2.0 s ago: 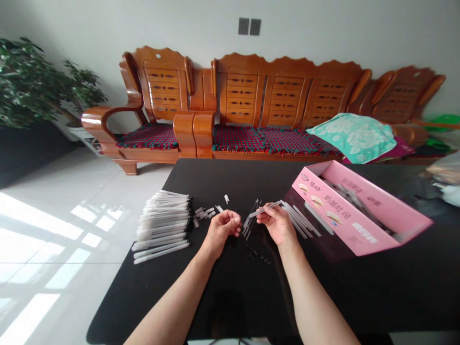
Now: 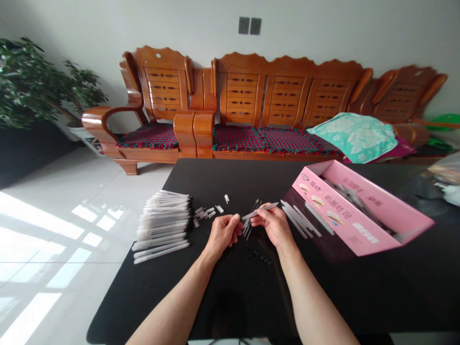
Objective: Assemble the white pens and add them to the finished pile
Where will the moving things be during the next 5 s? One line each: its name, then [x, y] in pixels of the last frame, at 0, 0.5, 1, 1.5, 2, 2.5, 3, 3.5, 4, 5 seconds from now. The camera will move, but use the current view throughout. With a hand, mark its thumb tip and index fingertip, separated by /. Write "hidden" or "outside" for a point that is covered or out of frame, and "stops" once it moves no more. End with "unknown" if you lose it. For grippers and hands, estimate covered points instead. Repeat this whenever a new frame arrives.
white pen barrel: [259, 211] [259, 211] [258, 211] [258, 212] [257, 218] [265, 205] [263, 208] [259, 212] [258, 211] [229, 208]
small translucent pen cap: hidden hidden hidden hidden hidden [230, 215] [233, 215] [238, 218] [241, 220] [214, 213]
left hand: [241, 215]/[242, 227] [243, 218]/[242, 227] [245, 219]/[242, 227] [248, 228]/[244, 230] [225, 216]/[227, 212] [227, 219]/[233, 216] [230, 217]/[233, 216] [239, 220]/[241, 217] [244, 220]/[245, 220] [213, 216]/[216, 215]
right hand: [258, 210]/[260, 210] [258, 210]/[260, 210] [258, 210]/[260, 210] [258, 210]/[258, 211] [257, 213]/[255, 199] [265, 208]/[262, 203] [264, 206]/[262, 207] [259, 208]/[258, 209] [258, 210]/[258, 211] [267, 204]/[261, 204]

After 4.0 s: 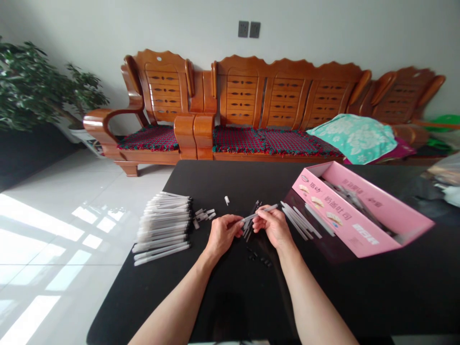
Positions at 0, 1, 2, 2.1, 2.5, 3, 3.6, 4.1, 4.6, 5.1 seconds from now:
white pen barrel: [258, 213] [230, 209] [163, 252] stops
white pen barrel: [294, 221] [294, 221] [294, 221] [294, 221] [291, 216] [278, 215] [272, 209] [281, 206] [284, 205] [274, 207]
small translucent pen cap: [241, 221] [214, 214] hidden hidden hidden hidden hidden hidden hidden hidden
left hand: [244, 222]/[245, 222] [213, 217]/[216, 216] [147, 247]/[150, 235] [149, 245]/[152, 234] [172, 236]/[176, 227] [247, 233]/[248, 232] [241, 232]/[241, 237] [237, 228]/[239, 231] [238, 227]/[240, 231] [241, 227]/[243, 230]
right hand: [258, 212]/[258, 212] [267, 205]/[261, 206] [299, 204]/[296, 205] unknown

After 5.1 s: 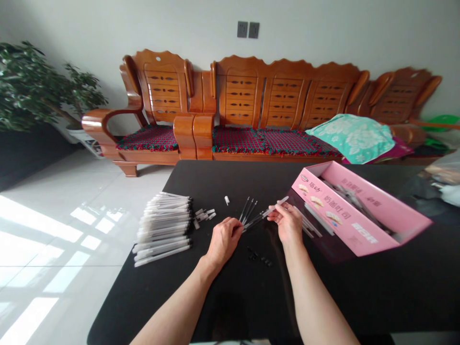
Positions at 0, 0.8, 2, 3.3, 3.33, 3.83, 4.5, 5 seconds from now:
white pen barrel: [275, 206] [275, 208] [262, 211] stops
left hand: [241, 227]/[243, 230] [251, 248]/[257, 246] [247, 223]/[243, 225] [243, 218]/[243, 229] [243, 219]/[243, 229] [243, 219]/[244, 228] [246, 222]/[242, 224] [245, 221]/[242, 221]
right hand: [276, 206]/[279, 203] [278, 207]/[279, 204] [264, 211]/[265, 208] stops

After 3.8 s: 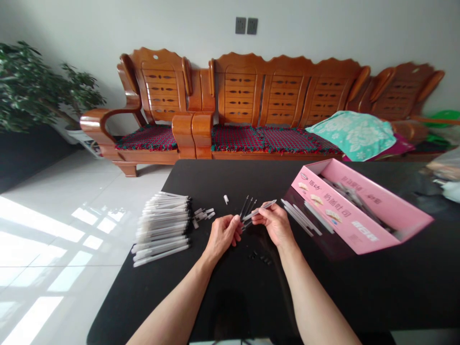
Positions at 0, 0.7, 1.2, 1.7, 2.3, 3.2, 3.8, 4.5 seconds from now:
small translucent pen cap: hidden hidden hidden hidden hidden [217, 214] [233, 217] [240, 220]
left hand: [241, 218]/[243, 227] [245, 221]/[241, 223] [244, 220]/[241, 220] [243, 219]/[241, 222] [215, 215]/[219, 210] [218, 218]/[221, 218] [232, 215]/[230, 215] [242, 221]/[242, 222]

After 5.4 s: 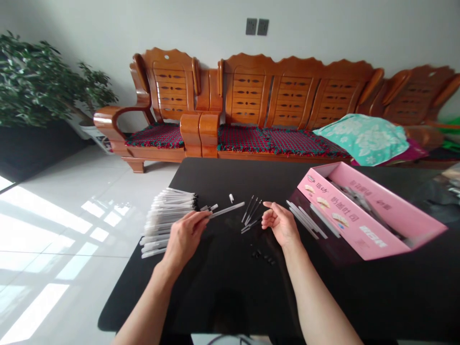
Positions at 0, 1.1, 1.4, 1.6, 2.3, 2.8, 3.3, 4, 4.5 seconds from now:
white pen barrel: [226, 210] [168, 246] [168, 246] [168, 246] [168, 246] [168, 246] [168, 246] [168, 246] hidden
white pen barrel: [303, 222] [294, 217] [282, 213] [281, 212] [282, 205] [293, 203] [288, 204] [277, 206] [274, 208]
thin ink refill: [247, 209] [247, 209] [247, 209] [247, 209] [247, 205] [256, 215] [256, 216] [257, 220] hidden
left hand: [208, 220]/[212, 216] [149, 242]/[152, 233] [192, 225]/[195, 217] [233, 217]/[236, 215] [233, 215]/[235, 218] [240, 222]/[242, 224] [240, 222]/[243, 225] [249, 225]/[249, 227] [249, 229]/[251, 230]
right hand: [273, 204]/[266, 204] [295, 218]/[297, 221] [282, 206]/[284, 213] [283, 205]/[284, 211] [282, 204]/[284, 201] [291, 203]/[295, 202] [288, 204]/[291, 202] [276, 206]/[278, 204] [278, 205]/[276, 202]

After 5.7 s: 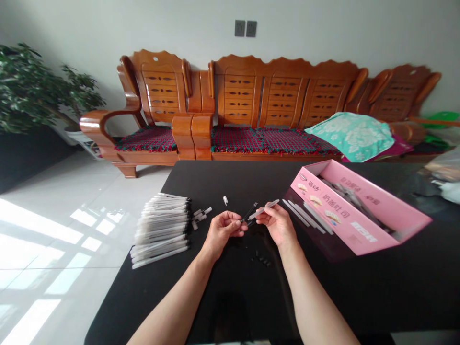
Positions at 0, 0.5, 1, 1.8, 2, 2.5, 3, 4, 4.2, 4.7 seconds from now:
left hand: [242, 220]/[240, 220] [245, 222]/[242, 221] [245, 221]/[241, 221] [244, 221]/[240, 225] [242, 218]/[241, 222] [241, 217]/[242, 224] [242, 217]/[242, 227] [231, 215]/[232, 211] [214, 211]/[216, 202] [223, 215]/[227, 212]
right hand: [265, 208]/[267, 207] [262, 210]/[264, 208] [260, 211]/[263, 209] [259, 210]/[262, 209] [260, 210]/[263, 208] [259, 210]/[263, 208] [259, 211]/[262, 209] [261, 209]/[261, 208] [260, 210]/[258, 206] [261, 210]/[257, 202]

